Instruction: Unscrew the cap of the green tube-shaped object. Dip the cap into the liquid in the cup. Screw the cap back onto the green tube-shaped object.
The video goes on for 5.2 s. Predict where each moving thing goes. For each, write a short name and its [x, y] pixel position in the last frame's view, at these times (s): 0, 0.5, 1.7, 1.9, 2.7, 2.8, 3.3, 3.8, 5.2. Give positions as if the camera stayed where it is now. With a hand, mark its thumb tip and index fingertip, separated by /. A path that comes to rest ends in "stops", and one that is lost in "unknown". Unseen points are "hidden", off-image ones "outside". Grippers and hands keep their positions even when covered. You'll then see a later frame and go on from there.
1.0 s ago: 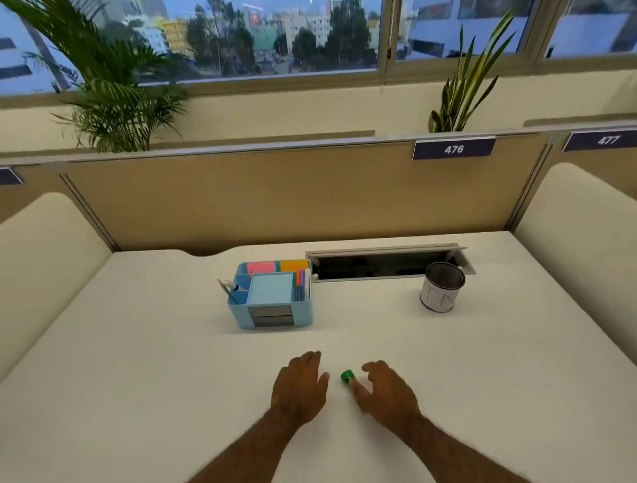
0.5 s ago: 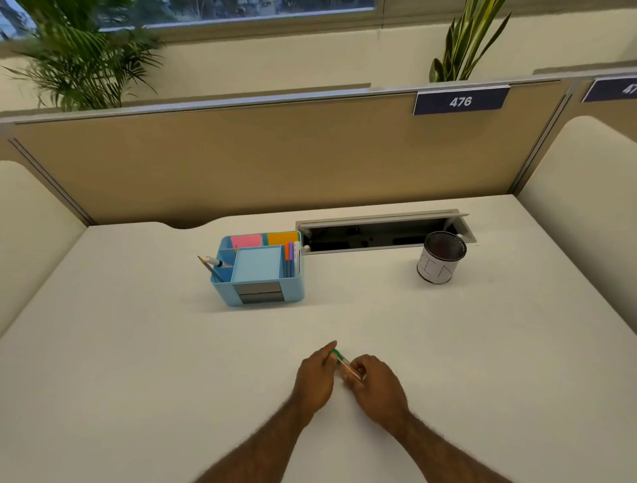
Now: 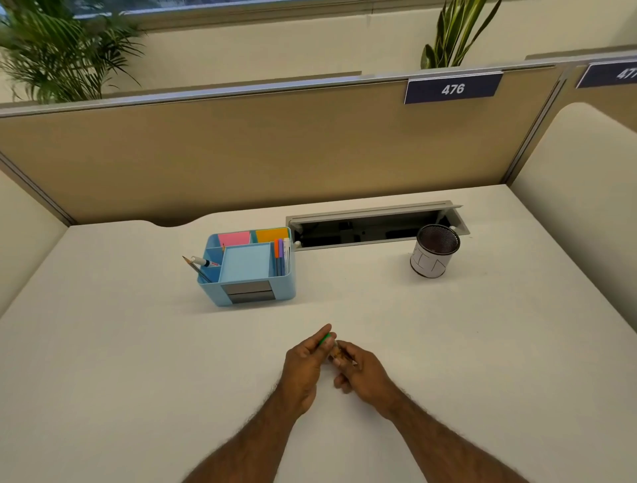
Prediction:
green screw cap: [325, 340] [336, 339] [327, 334] [328, 332] [314, 338] [315, 338] [315, 338] [314, 331] [324, 320]
clear plastic tube: [336, 352] hidden [335, 349] [336, 346] [451, 234] [453, 230] [448, 234] [423, 237] [344, 330]
left hand: [334, 344]/[331, 329] [340, 342]/[342, 326] [336, 337]/[334, 324] [325, 327]/[324, 318] [311, 331]/[313, 333] [311, 332]/[314, 333] [312, 331]/[314, 332] [311, 325]/[315, 325] [318, 317]/[321, 313]
right hand: [333, 354]/[328, 344] [336, 352]/[328, 342] [335, 358]/[332, 342] [338, 358]/[332, 346] [454, 245]/[482, 208] [457, 241]/[480, 200] [454, 244]/[453, 225] [424, 246]/[428, 233] [338, 334]/[338, 318]

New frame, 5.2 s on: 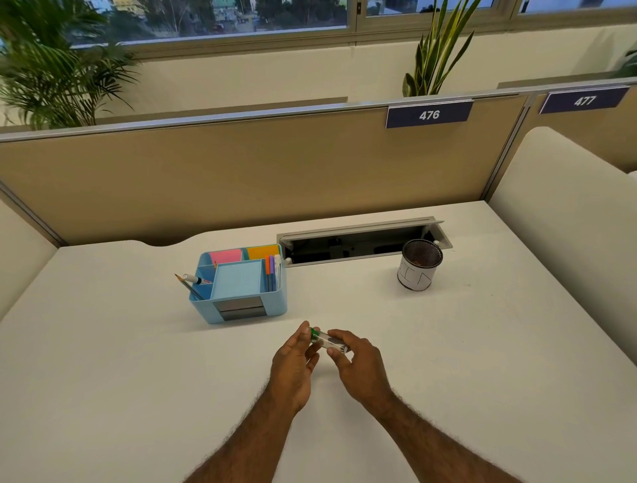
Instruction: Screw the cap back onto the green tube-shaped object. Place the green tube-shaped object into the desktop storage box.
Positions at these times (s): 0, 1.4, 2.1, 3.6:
green screw cap: [315, 334] [311, 315] [312, 310] [253, 273]
clear plastic tube: [333, 343] [323, 328] [325, 321] [235, 276]
left hand: [308, 330]/[312, 327] [305, 319]/[310, 309] [310, 316]/[317, 304] [248, 319]/[221, 293]
right hand: [328, 347]/[328, 330] [332, 327]/[320, 330] [335, 319]/[313, 333] [246, 279]/[248, 268]

